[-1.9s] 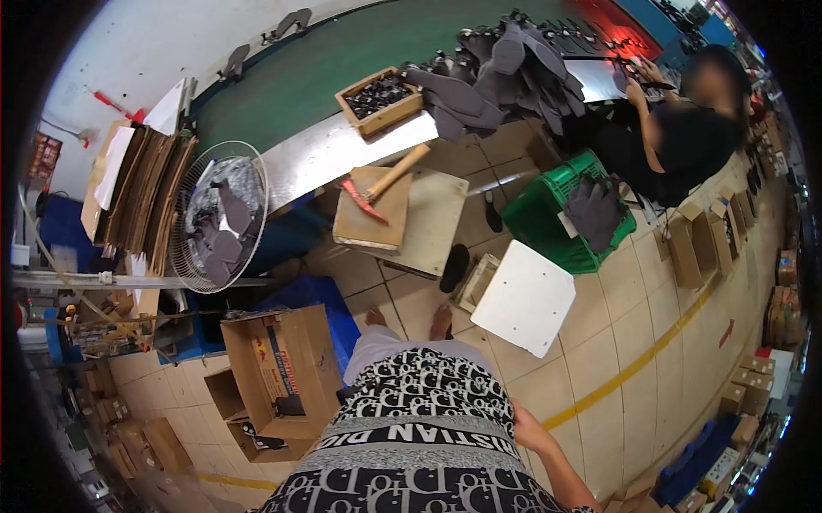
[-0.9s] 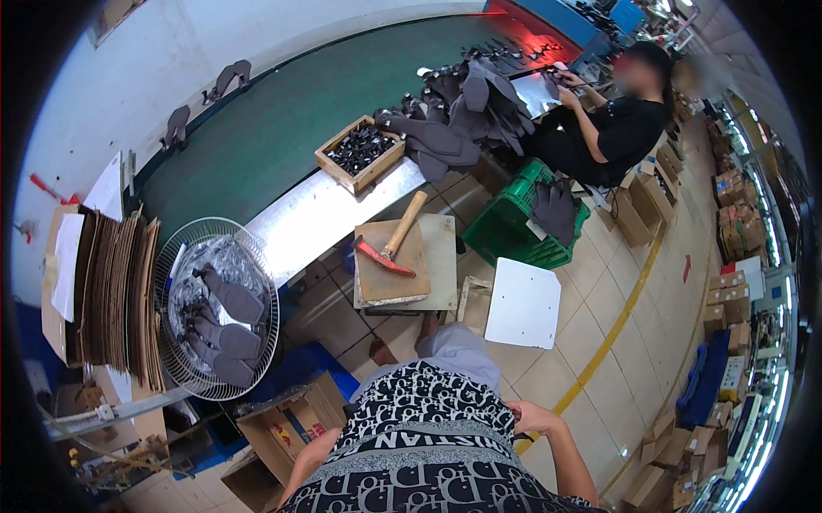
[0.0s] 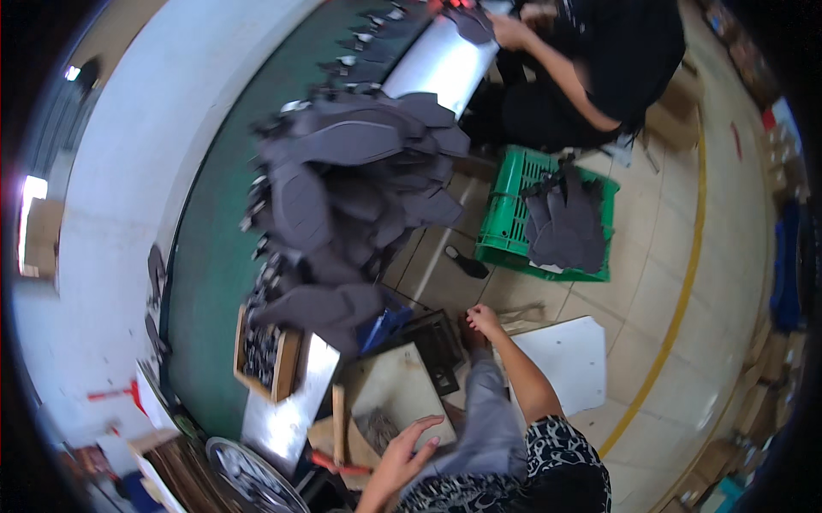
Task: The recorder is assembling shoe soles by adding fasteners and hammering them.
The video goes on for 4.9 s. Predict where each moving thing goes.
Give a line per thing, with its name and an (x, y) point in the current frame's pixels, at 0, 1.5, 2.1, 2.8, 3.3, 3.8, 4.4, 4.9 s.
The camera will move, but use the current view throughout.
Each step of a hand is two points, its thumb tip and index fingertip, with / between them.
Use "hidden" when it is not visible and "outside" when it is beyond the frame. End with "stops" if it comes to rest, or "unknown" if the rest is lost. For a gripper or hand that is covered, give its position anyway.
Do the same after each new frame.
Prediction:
red-headed hammer with wooden handle: (339, 436) (339, 436) (339, 436) (339, 436) (345, 460) (348, 456) (383, 454) (385, 455)
dark gray heeled shoe sole: (466, 263) (439, 335) (528, 411) (473, 491) (394, 486) (399, 492) (407, 501) (439, 475)
worn brown square pad: (337, 446) (337, 446) (337, 446) (337, 446) (337, 446) (337, 446) (392, 471) (391, 442)
left hand: (439, 440)/(440, 419) (443, 366)/(422, 349) (488, 403)/(478, 381) outside (373, 512)/(361, 499) (371, 510)/(361, 497) outside/(367, 498) (414, 509)/(401, 499)
right hand: (470, 313)/(472, 316) (441, 303)/(440, 291) (510, 381)/(494, 384) (376, 453)/(355, 450) (338, 480)/(328, 462) (336, 474)/(329, 461) (369, 462)/(351, 448) (373, 468)/(354, 454)

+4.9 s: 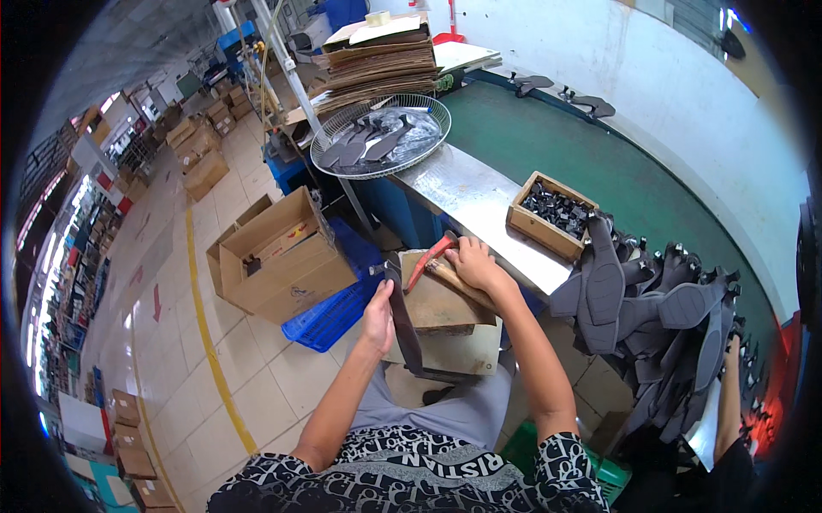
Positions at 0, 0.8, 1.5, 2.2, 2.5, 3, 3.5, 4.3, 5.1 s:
red-headed hammer with wooden handle: (447, 273) (546, 406) outside outside (546, 368) (457, 289) (464, 299) stops
dark gray heeled shoe sole: (403, 321) (426, 294) (420, 321) stops
dark gray heeled shoe sole: hidden hidden (567, 487) (548, 454) (410, 449) (357, 487) (344, 490) (341, 485) (342, 506)
left hand: (388, 281)/(403, 272) (454, 250)/(424, 226) (582, 471)/(595, 453) (595, 424)/(602, 424) (480, 392)/(488, 390) (406, 418)/(406, 417) (427, 440)/(427, 442) (421, 491)/(422, 505) (427, 499)/(419, 506)
right hand: (446, 257)/(460, 243) (545, 397)/(539, 398) outside (594, 510)/outside (536, 376)/(544, 364) (440, 301)/(447, 278) (439, 446)/(438, 421) (436, 496)/(439, 477) outside/(450, 491)

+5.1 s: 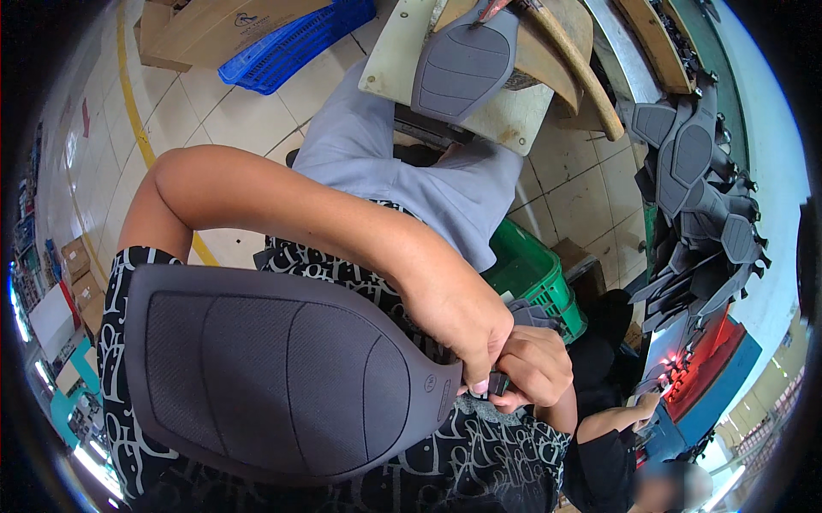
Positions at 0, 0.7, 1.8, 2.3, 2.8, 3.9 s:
dark gray heeled shoe sole: (315, 378) (312, 407) (324, 439) (401, 445) (391, 440) hidden
left hand: (486, 398)/(451, 388) (494, 400)/(453, 374) (513, 379)/(463, 359) (499, 368)/(455, 352) (507, 366)/(463, 344) (431, 158)/(441, 161)
right hand: (483, 404)/(499, 362) (491, 406)/(500, 365) (496, 388)/(506, 360) (494, 374)/(500, 334) (503, 367)/(512, 324) (546, 255)/(550, 254)

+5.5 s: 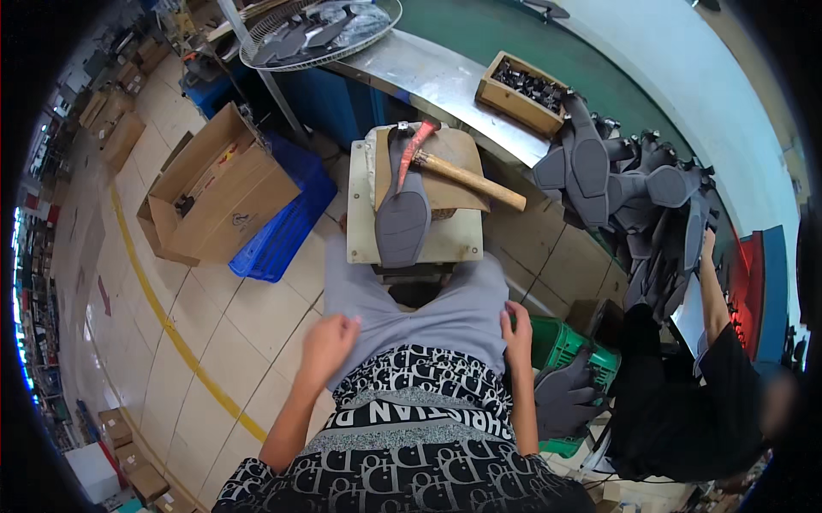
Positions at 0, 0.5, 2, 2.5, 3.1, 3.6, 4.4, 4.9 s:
red-headed hammer with wooden handle: (450, 172) (450, 172) (450, 172) (450, 172) (450, 172) (464, 166) (598, 274) (552, 242)
dark gray heeled shoe sole: (588, 164) (588, 164) (588, 164) (588, 164) (588, 164) (588, 164) (584, 137) (457, 209)
left hand: (345, 312)/(339, 320) (379, 349)/(366, 349) (419, 329)/(405, 327) outside (439, 400)/(440, 393) (426, 134)/(416, 102) (582, 70)/(582, 64) (467, 97)/(471, 86)
right hand: (507, 313)/(509, 306) (479, 329)/(494, 300) (488, 346)/(489, 351) (454, 339)/(462, 341) (488, 328)/(493, 324) (493, 195)/(511, 197) (585, 255)/(585, 273) (540, 230)/(521, 233)

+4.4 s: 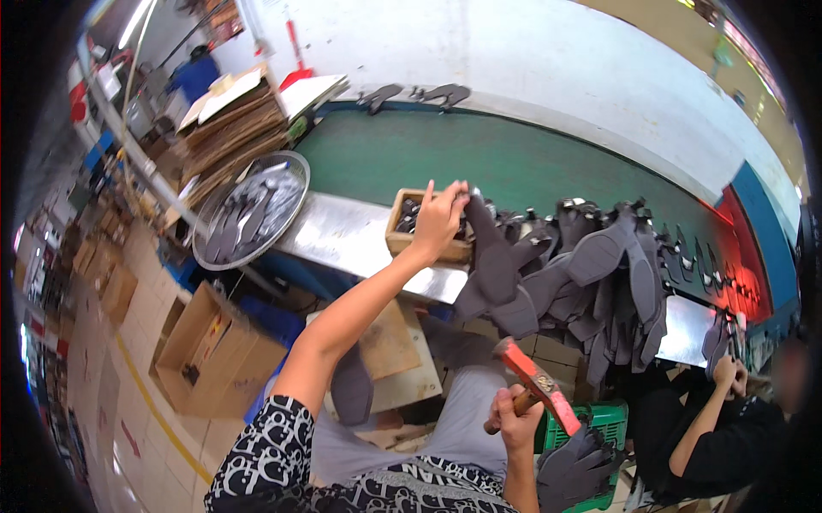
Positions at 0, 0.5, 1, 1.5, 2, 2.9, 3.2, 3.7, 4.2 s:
red-headed hammer with wooden handle: (527, 398) (467, 390) (504, 385) (516, 374) (511, 405) (474, 491) (445, 392) (398, 318) (421, 322)
dark gray heeled shoe sole: (493, 260) (385, 383) (342, 259) stops
small black heel tip: hidden hidden hidden hidden hidden (392, 493) (389, 401) (361, 332) (395, 335)
left hand: (464, 201)/(464, 191) (350, 309)/(350, 297) (341, 198)/(341, 188) (417, 213)/(419, 213) (399, 235)/(402, 236) (377, 498)/(367, 492) (340, 391)/(320, 368) (354, 340)/(347, 328) (342, 352)/(334, 339)
right hand: (499, 394)/(506, 407) (445, 392)/(437, 394) (482, 382)/(475, 388) (490, 372)/(485, 376) (482, 413)/(480, 397) (401, 500)/(405, 482) (398, 412)/(395, 401) (370, 338)/(368, 328) (400, 343)/(399, 336)

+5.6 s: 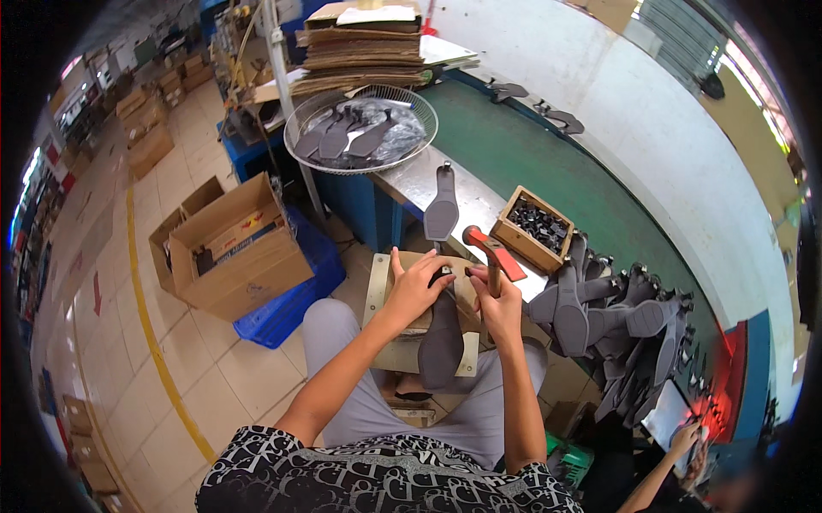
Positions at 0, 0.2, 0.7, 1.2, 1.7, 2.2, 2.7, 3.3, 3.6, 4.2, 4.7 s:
red-headed hammer with wooden handle: (495, 272) (463, 266) (449, 273) (497, 292) (493, 299) (519, 306) (472, 288) (425, 311) (425, 311) (425, 311) (443, 294)
dark gray heeled shoe sole: (442, 335) (444, 340) (444, 344) (443, 339) (442, 343) (443, 335) (435, 408) (433, 456) (438, 486) (441, 485) (431, 448)
small black heel tip: (469, 272) (445, 271) (445, 272) (445, 273) (445, 279) (443, 269) (448, 333) (468, 407) (476, 444) (471, 425) (466, 386)
left hand: (449, 277)/(446, 266) (445, 283)/(443, 268) (442, 287)/(440, 272) (447, 284)/(445, 272) (449, 303)/(438, 256) (446, 301)/(430, 238) (447, 348)/(449, 339) (455, 424)/(466, 433) (453, 458)/(452, 463) (459, 443)/(449, 441) (463, 400)/(450, 403)
right hand: (476, 279)/(474, 271) (456, 277)/(453, 268) (459, 280)/(457, 271) (487, 304)/(482, 297) (494, 315)/(492, 310) (492, 303)/(492, 302) (471, 303)/(479, 277) (469, 414)/(460, 394) (469, 449)/(466, 433) (469, 364)/(471, 350) (462, 316)/(469, 306)

